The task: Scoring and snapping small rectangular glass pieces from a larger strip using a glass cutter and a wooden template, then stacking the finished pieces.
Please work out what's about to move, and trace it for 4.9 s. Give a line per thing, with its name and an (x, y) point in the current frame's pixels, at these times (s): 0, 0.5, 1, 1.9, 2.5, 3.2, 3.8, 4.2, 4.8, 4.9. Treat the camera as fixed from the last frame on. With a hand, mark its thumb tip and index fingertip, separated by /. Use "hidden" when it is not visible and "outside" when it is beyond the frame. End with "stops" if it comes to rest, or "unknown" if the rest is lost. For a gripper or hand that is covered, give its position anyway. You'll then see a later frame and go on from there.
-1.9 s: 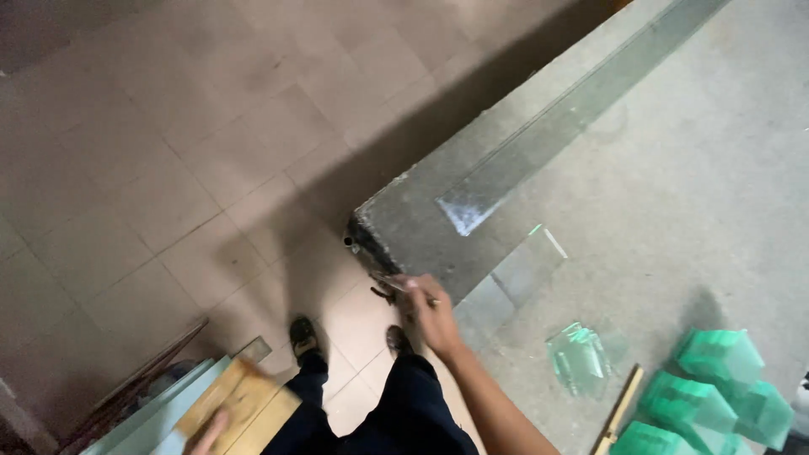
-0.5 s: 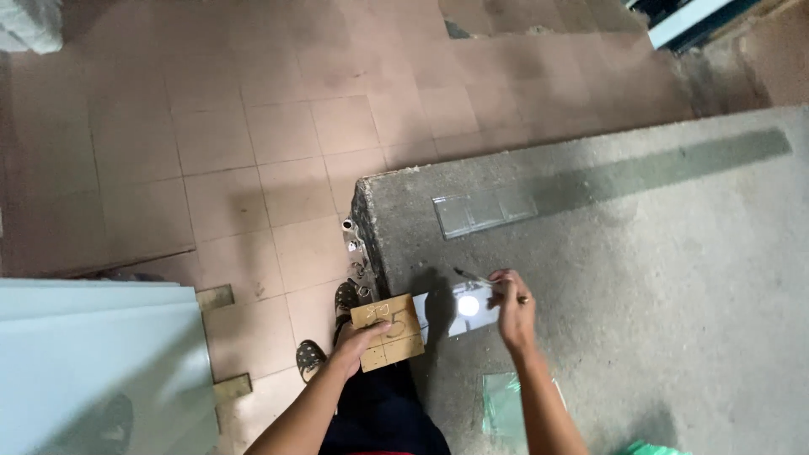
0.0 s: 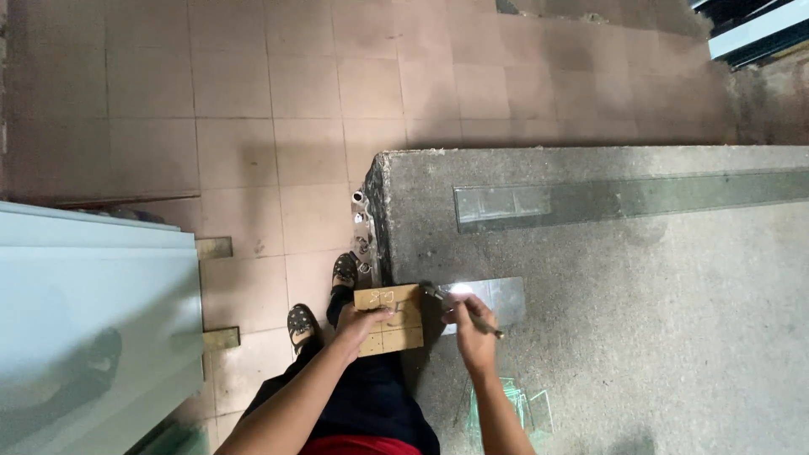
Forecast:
wooden template marked 105: (388, 318) (390, 318) (393, 319) (392, 326) (385, 314) (388, 316) (387, 325) (380, 356) (378, 327) (385, 324)
pen-style glass cutter: (470, 315) (449, 323) (463, 371) (549, 400) (504, 313) (446, 323) (453, 333) (441, 358) (512, 328) (478, 314)
short clear glass strip: (465, 307) (467, 304) (471, 304) (462, 307) (447, 309) (453, 303) (454, 309) (442, 313) stops
clear glass square: hidden hidden hidden hidden hidden hidden hidden (425, 351) (502, 367) hidden
left hand: (395, 312)/(381, 305) (393, 313)/(380, 306) (401, 313)/(381, 307) (400, 323)/(387, 318) (394, 310)/(374, 302) (389, 316)/(372, 306) (394, 318)/(384, 311) (383, 350)/(377, 340) (377, 324)/(365, 315) (384, 321)/(371, 312)
right hand: (454, 294)/(443, 300) (434, 305)/(433, 308) (454, 354)/(447, 355) (528, 404)/(517, 398) (510, 296)/(485, 300) (433, 308)/(430, 310) (470, 352)/(470, 315) (423, 363)/(413, 354) (495, 338)/(508, 327) (466, 328)/(482, 313)

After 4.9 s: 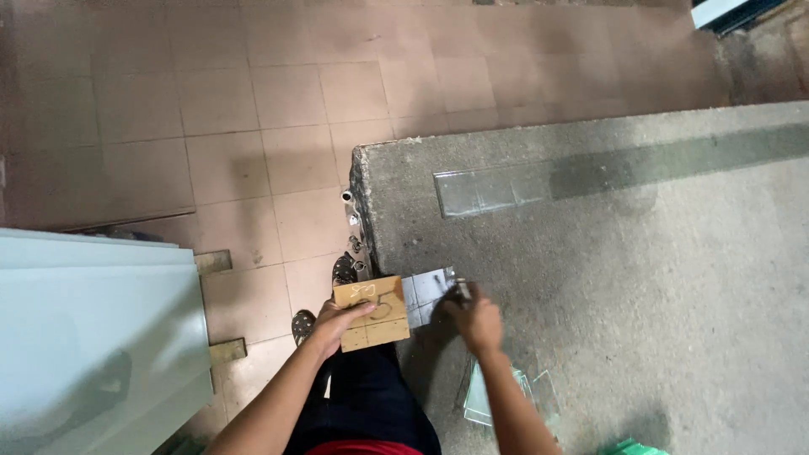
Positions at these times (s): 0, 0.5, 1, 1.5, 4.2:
wooden template marked 105: (372, 312) (377, 309) (376, 309) (375, 305) (417, 308)
pen-style glass cutter: (463, 293) (465, 286) (435, 297) (429, 306) (511, 451)
short clear glass strip: (427, 296) (418, 295) (417, 282) (416, 280) hidden
left hand: (369, 309)/(358, 303) (371, 306)/(358, 301) (377, 302)/(365, 297) (378, 299)/(366, 294) (432, 296)/(425, 288)
right hand: (451, 308)/(466, 292) (457, 289)/(447, 291) (429, 283)/(417, 288) (421, 297)/(420, 303) (471, 433)/(463, 420)

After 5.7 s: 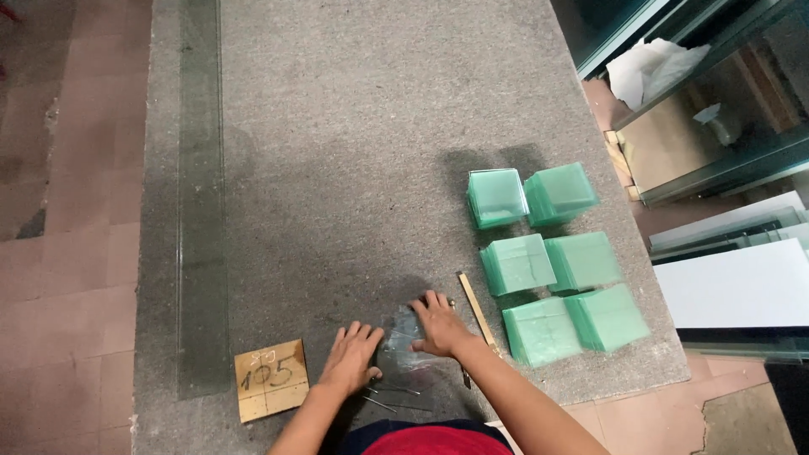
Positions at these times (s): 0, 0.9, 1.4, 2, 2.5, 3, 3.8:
small stack of glass squares: (404, 348) (413, 383) (412, 390) (406, 399) (384, 358) (396, 366) (400, 370)
left hand: (377, 374)/(381, 338) (367, 417)/(376, 413) (365, 419)/(378, 414) (379, 416)/(383, 415) (372, 377)/(367, 367) (414, 384)/(371, 336) (399, 380)/(384, 349)
right hand: (409, 351)/(410, 303) (431, 374)/(431, 340) (435, 401)/(423, 355) (423, 411)/(412, 392) (383, 369)/(392, 328) (410, 380)/(399, 340) (417, 390)/(438, 338)

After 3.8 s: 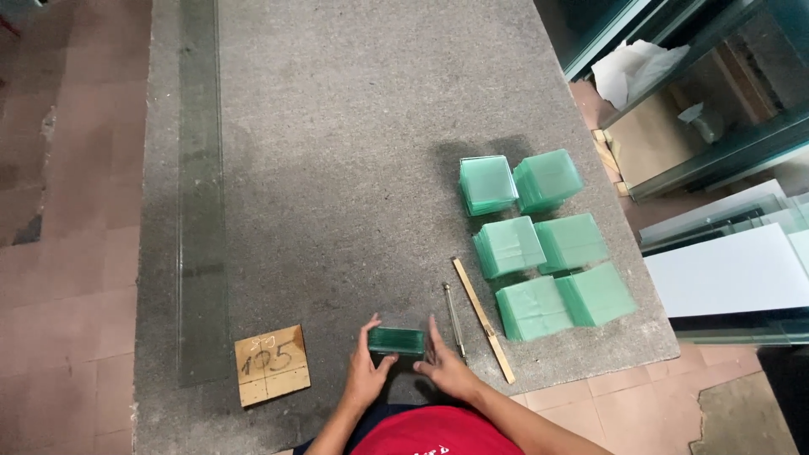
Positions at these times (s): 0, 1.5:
small stack of glass squares: (397, 341) (444, 193)
left hand: (396, 354)/(382, 325) (448, 189)/(426, 190)
right hand: (415, 365)/(434, 316) (453, 328)/(445, 327)

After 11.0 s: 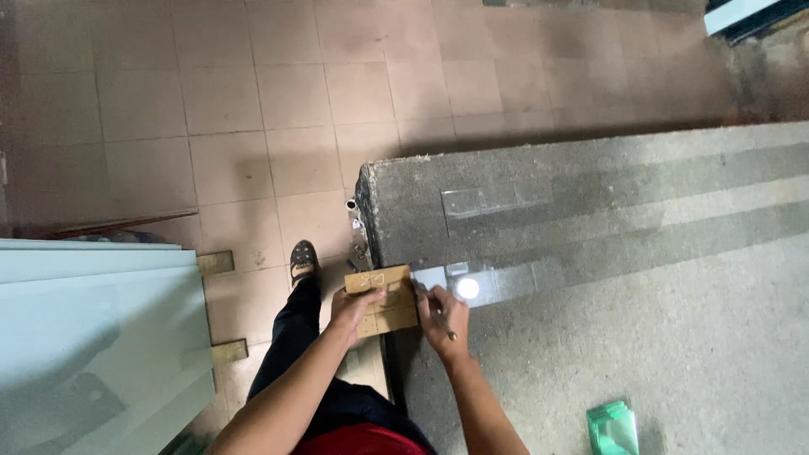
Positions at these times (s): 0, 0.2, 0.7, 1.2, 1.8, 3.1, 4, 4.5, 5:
wooden template marked 105: (382, 300) (381, 298) (322, 337) (373, 310) (379, 302) (381, 303) (365, 311) (376, 298) (377, 298)
pen-style glass cutter: (437, 313) (444, 361) (422, 359) (538, 383) (451, 284) (449, 363) (528, 379) (446, 303) (430, 302)
long clear glass strip: (607, 255) (613, 255) (601, 265) (619, 269) (609, 259) (614, 259) (602, 265) (595, 261) (592, 263)
left hand: (381, 301)/(368, 298) (387, 292)/(378, 288) (328, 332)/(325, 320) (381, 305)/(372, 303) (386, 295)/(370, 290) (390, 296)/(376, 288) (372, 305)/(361, 302) (385, 291)/(373, 290) (386, 289)/(368, 282)
right hand: (423, 298)/(423, 303) (429, 345)/(428, 350) (398, 358)/(385, 352) (523, 379)/(515, 372) (438, 271)/(434, 278) (434, 346)/(433, 359) (518, 372)/(509, 365) (437, 289)/(425, 288) (417, 289)/(416, 293)

